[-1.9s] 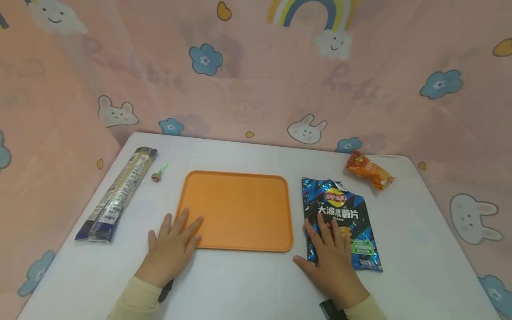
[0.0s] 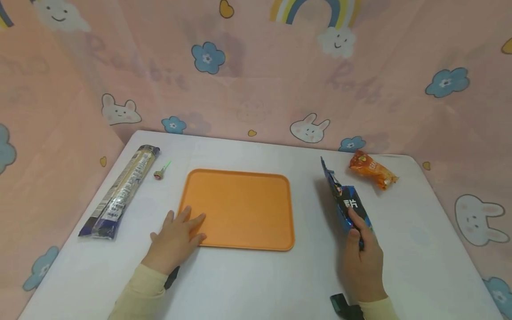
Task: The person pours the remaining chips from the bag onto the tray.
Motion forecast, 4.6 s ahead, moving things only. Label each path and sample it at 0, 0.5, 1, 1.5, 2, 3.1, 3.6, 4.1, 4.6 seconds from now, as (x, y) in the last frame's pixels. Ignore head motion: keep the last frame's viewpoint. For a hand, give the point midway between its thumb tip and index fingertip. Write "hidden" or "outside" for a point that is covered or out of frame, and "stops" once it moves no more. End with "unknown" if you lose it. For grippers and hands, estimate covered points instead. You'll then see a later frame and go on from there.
blue chip bag: (346, 204) (354, 201) (300, 187) (255, 175) (225, 174) (220, 182) (219, 181) (227, 177) (225, 188)
right hand: (356, 215) (391, 208) (341, 182) (292, 162) (257, 167) (254, 169) (253, 167) (257, 162) (251, 170)

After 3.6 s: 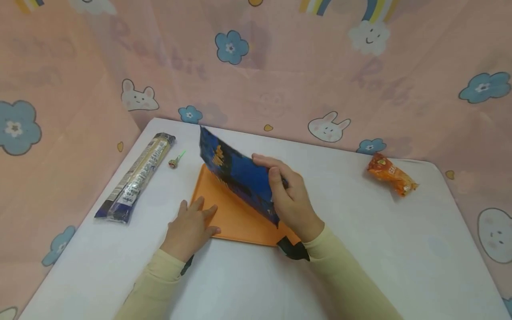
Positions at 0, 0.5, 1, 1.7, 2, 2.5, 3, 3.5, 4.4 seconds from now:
blue chip bag: (240, 175) (249, 171) (245, 183) (248, 183) (248, 186) (250, 192) (254, 187) (262, 177) (265, 189)
right hand: (274, 163) (279, 157) (272, 166) (275, 170) (274, 171) (285, 172) (284, 172) (304, 169) (301, 171)

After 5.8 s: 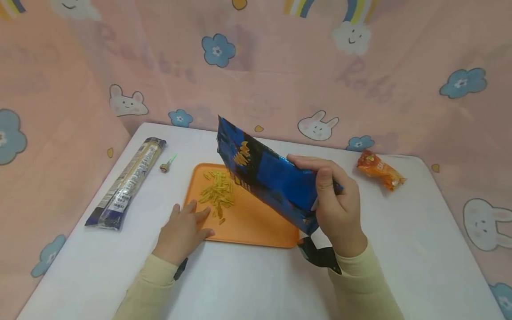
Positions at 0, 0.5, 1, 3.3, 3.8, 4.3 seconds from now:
blue chip bag: (269, 176) (261, 187) (265, 183) hidden (295, 188) (290, 194)
right hand: (306, 164) (291, 166) (303, 161) unknown

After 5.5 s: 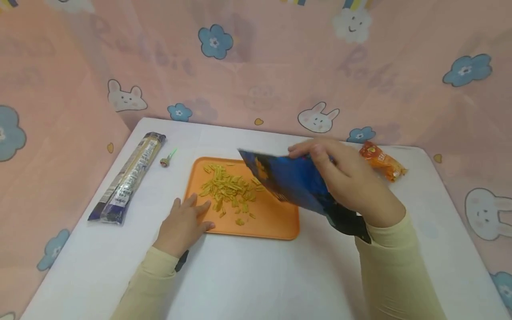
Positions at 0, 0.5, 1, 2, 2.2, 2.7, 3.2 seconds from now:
blue chip bag: (290, 180) (290, 175) (290, 179) (331, 191) (351, 191) (388, 194) (366, 196)
right hand: (305, 153) (319, 148) (320, 157) (376, 164) (401, 167) (435, 177) (364, 215)

